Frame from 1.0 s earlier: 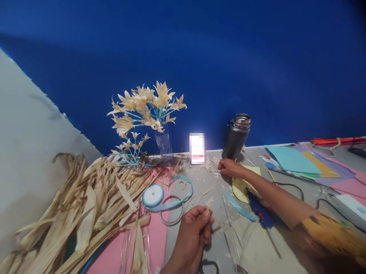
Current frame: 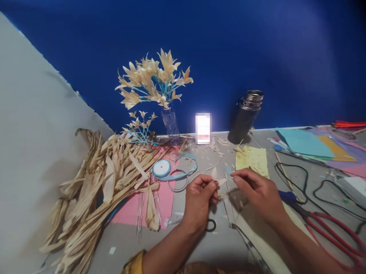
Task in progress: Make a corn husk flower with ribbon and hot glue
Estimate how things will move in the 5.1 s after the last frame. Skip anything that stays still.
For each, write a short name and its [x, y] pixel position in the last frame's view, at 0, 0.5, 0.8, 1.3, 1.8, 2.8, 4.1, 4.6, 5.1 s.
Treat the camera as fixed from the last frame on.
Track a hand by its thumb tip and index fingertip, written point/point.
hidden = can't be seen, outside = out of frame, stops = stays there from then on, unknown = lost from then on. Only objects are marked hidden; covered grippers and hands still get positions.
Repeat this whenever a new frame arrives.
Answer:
blue hot glue gun: [288, 197] [288, 197] [288, 197] [262, 184] [273, 181] [262, 188] [262, 181] [259, 182] [259, 184]
small unfinished corn husk flower: [214, 175] [214, 169] [219, 173] [224, 160] [238, 165] [237, 159] [245, 153] [243, 153] [238, 164]
small corn husk petal: [222, 181] [229, 182] [228, 183] [230, 169] hidden hidden hidden hidden hidden
left hand: [220, 181]/[213, 183] [223, 176]/[216, 179] [226, 179]/[218, 181] [230, 162]/[224, 166] [242, 164]/[237, 166] [242, 156]/[233, 161] [250, 154]/[239, 158] [249, 154]/[241, 159] [243, 162]/[237, 165]
right hand: [233, 178]/[228, 181] [237, 179]/[234, 190] [232, 181]/[229, 192] [278, 197]/[266, 181] [278, 190]/[272, 181] [260, 193]/[255, 191] [266, 188]/[259, 182] [278, 183]/[270, 178] [269, 192]/[262, 181]

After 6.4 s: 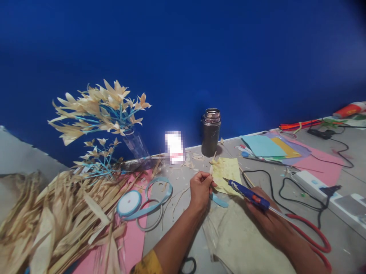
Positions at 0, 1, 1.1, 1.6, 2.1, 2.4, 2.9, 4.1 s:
right hand: [246, 201]/[244, 203] [244, 202]/[244, 205] [245, 201]/[244, 204] [243, 202]/[244, 205] [243, 201]/[244, 205] [242, 202]/[243, 205] [243, 202]/[245, 207] [225, 182]/[223, 179]

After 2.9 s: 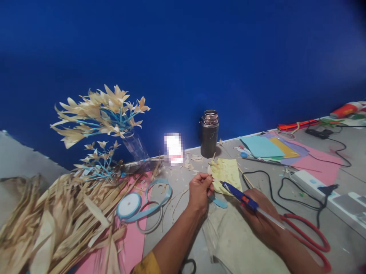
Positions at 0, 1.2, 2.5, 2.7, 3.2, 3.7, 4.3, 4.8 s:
blue hot glue gun: [241, 196] hidden [237, 203] stops
small unfinished corn husk flower: [211, 174] [216, 177] [226, 185] [225, 184] [225, 183] [227, 184] [215, 188] [214, 187]
left hand: [215, 175]/[210, 179] [219, 175]/[215, 179] [229, 184]/[225, 186] [229, 183]/[224, 187] [230, 184]/[223, 185] [231, 185]/[224, 187] [213, 192]/[218, 192] [212, 193]/[217, 193]
right hand: [242, 203]/[244, 208] [224, 183]/[222, 181] [236, 176]/[237, 178] [238, 176]/[237, 179] [234, 189]/[227, 187] [229, 185]/[228, 184] [240, 159]/[241, 161] [232, 165]/[231, 159]

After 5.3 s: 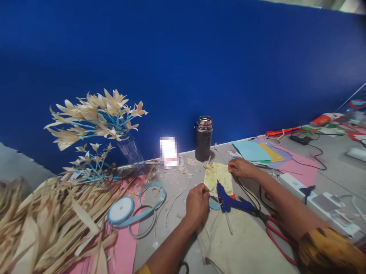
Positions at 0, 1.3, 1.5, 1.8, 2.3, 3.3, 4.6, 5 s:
blue hot glue gun: [227, 201] [227, 201] [227, 201] [227, 201] [225, 200] [250, 178] [231, 199] [230, 198]
small unfinished corn husk flower: [207, 190] [206, 190] [203, 190] [199, 191] [196, 187] [205, 187] [203, 183] [202, 182]
left hand: [206, 196]/[210, 196] [213, 193]/[207, 197] [208, 193]/[202, 195] [205, 193]/[196, 197] [199, 184]/[192, 188] [208, 186]/[201, 188] [207, 181]/[199, 184] [206, 181]/[199, 184]
right hand: [225, 170]/[224, 165] [209, 195]/[209, 197] [211, 194]/[212, 198] [204, 197]/[207, 201] [235, 208]/[223, 193] [248, 184]/[246, 188] [226, 206]/[230, 210] [225, 206]/[230, 211]

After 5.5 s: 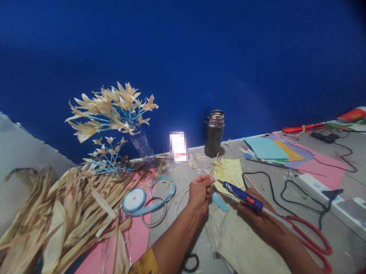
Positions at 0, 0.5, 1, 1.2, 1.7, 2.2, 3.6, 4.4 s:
small unfinished corn husk flower: [213, 177] [214, 175] [233, 185] [234, 186] [240, 191] [243, 195] [242, 200] [242, 200]
left hand: [217, 177]/[209, 180] [221, 177]/[213, 179] [232, 187]/[227, 187] [234, 189]/[229, 189] [237, 193]/[233, 193] [231, 191]/[237, 197] [242, 195]/[235, 194] [241, 194]/[239, 193]
right hand: [237, 203]/[243, 209] [251, 205]/[240, 193] [235, 185]/[234, 190] [237, 187]/[237, 193] [247, 181]/[245, 185] [253, 183]/[252, 184] [247, 195]/[246, 197] [245, 194]/[244, 198]

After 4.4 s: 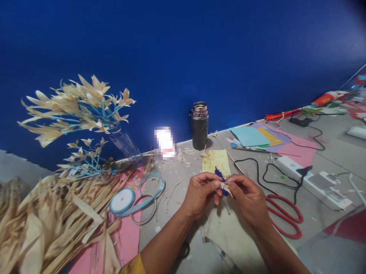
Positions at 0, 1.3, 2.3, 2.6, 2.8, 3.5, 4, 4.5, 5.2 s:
small unfinished corn husk flower: [225, 187] [218, 180] [217, 183] [220, 181] [219, 180] [216, 186] [197, 205] stops
left hand: [223, 182]/[222, 181] [220, 180]/[215, 180] [217, 177]/[218, 175] [221, 184]/[221, 184] [220, 182]/[220, 184] [214, 186]/[216, 193] [196, 201]/[194, 207] [190, 200]/[193, 201] [190, 201]/[195, 199]
right hand: [227, 182]/[227, 185] [218, 180]/[219, 184] [233, 178]/[230, 181] [229, 181]/[225, 184] [229, 180]/[226, 181] [226, 189]/[223, 190] [206, 205]/[204, 208] [205, 207]/[203, 209] [204, 206]/[201, 206]

